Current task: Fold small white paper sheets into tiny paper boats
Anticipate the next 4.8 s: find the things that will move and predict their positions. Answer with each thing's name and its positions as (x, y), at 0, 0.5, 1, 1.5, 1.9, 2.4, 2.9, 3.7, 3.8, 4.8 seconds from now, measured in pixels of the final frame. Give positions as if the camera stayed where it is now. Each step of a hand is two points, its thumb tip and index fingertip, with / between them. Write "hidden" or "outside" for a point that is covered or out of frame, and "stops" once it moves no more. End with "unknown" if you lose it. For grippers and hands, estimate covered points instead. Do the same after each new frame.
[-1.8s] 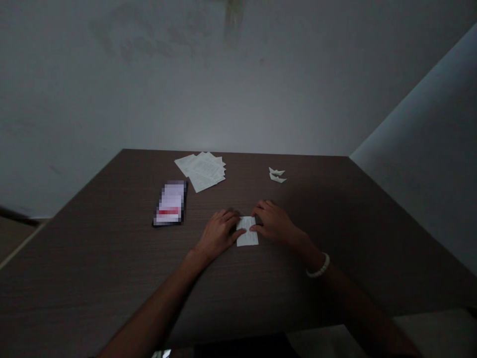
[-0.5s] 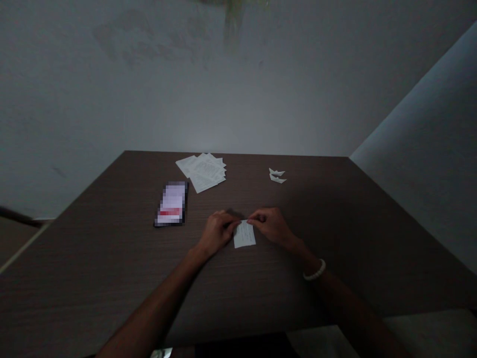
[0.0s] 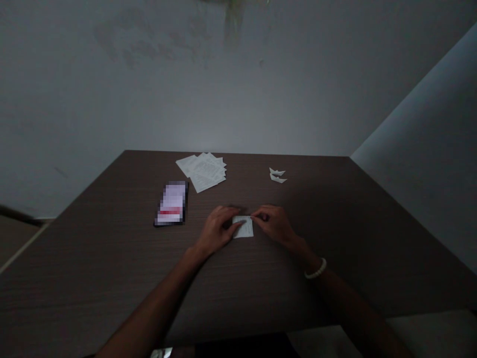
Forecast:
left hand: (241, 223)/(242, 213) (246, 237)/(248, 216) (246, 236)/(248, 224) (246, 236)/(248, 228) (246, 236)/(248, 229) (246, 236)/(247, 230) (247, 237)/(246, 233) stops
right hand: (252, 218)/(252, 219) (256, 218)/(254, 219) (256, 220)/(254, 223) (253, 224)/(252, 223) (253, 226)/(252, 223) (253, 227)/(251, 223) (253, 227)/(251, 223) (253, 227)/(251, 223) (253, 227)/(251, 223) (254, 223)/(252, 223)

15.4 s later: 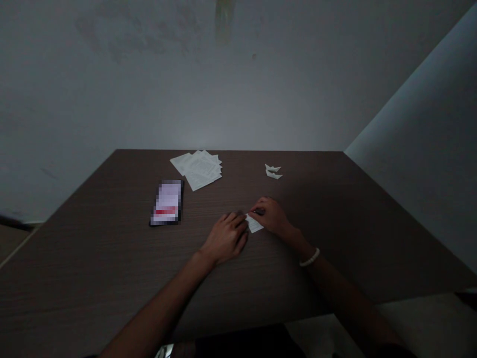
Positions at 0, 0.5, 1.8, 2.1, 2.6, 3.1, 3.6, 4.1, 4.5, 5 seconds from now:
small folded white paper sheet: (253, 223) (253, 222) (256, 222) (257, 222) (256, 222) (255, 222) (243, 215) (245, 210) (248, 215) (246, 221)
left hand: (247, 234)/(250, 228) (248, 234)/(248, 230) (243, 226)/(246, 218) (245, 229)/(250, 218) (243, 230)/(247, 221) (241, 226)/(243, 219) (242, 225)/(246, 216) (241, 223)/(243, 217) (239, 222)/(243, 220) (236, 222)/(238, 221)
right hand: (250, 213)/(250, 213) (247, 212)/(251, 212) (253, 213)/(254, 212) (253, 213)/(254, 212) (253, 213)/(254, 212) (252, 212)/(252, 213) (252, 215)/(250, 217) (252, 218)/(251, 218) (257, 209)/(254, 204) (251, 218)/(250, 221)

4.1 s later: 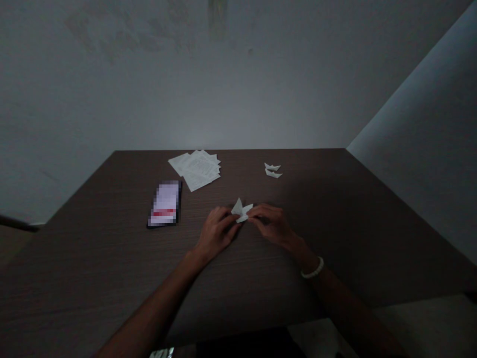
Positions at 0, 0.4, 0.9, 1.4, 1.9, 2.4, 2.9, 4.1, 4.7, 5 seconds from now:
small folded white paper sheet: (242, 211) (246, 216) (244, 222) (244, 223) (245, 223) (243, 222) (245, 222) (243, 224) (245, 220) (248, 223)
left hand: (239, 224)/(241, 218) (237, 224)/(241, 222) (234, 223)/(236, 222) (235, 226)/(242, 222) (236, 226)/(242, 222) (235, 227)/(236, 225) (236, 227)/(236, 224) (232, 222)/(234, 219) (235, 224)/(233, 206) (234, 229)/(246, 215)
right hand: (250, 219)/(249, 220) (255, 210)/(252, 204) (250, 219)/(248, 222) (249, 225)/(242, 219) (248, 225)/(241, 217) (251, 222)/(249, 219) (254, 221)/(247, 222) (250, 217)/(248, 217) (251, 213)/(251, 204) (253, 214)/(248, 212)

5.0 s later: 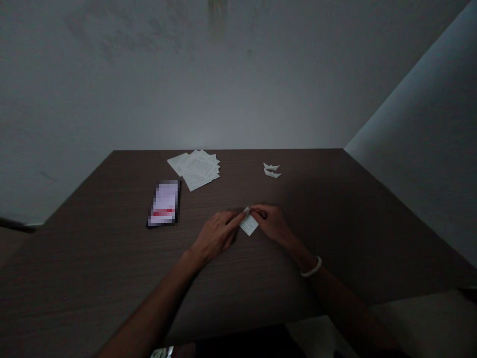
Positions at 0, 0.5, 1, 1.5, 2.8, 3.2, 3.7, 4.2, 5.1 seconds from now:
left hand: (234, 227)/(245, 214) (238, 229)/(237, 231) (236, 231)/(239, 230) (235, 232)/(240, 228) (237, 231)/(240, 230) (233, 228)/(238, 228) (238, 219)/(238, 222) stops
right hand: (252, 212)/(248, 210) (252, 212)/(250, 207) (251, 222)/(247, 218) (252, 225)/(247, 217) (251, 227)/(247, 217) (247, 228)/(245, 219) (246, 228)/(245, 220) (247, 229)/(245, 220) (242, 225)/(245, 219)

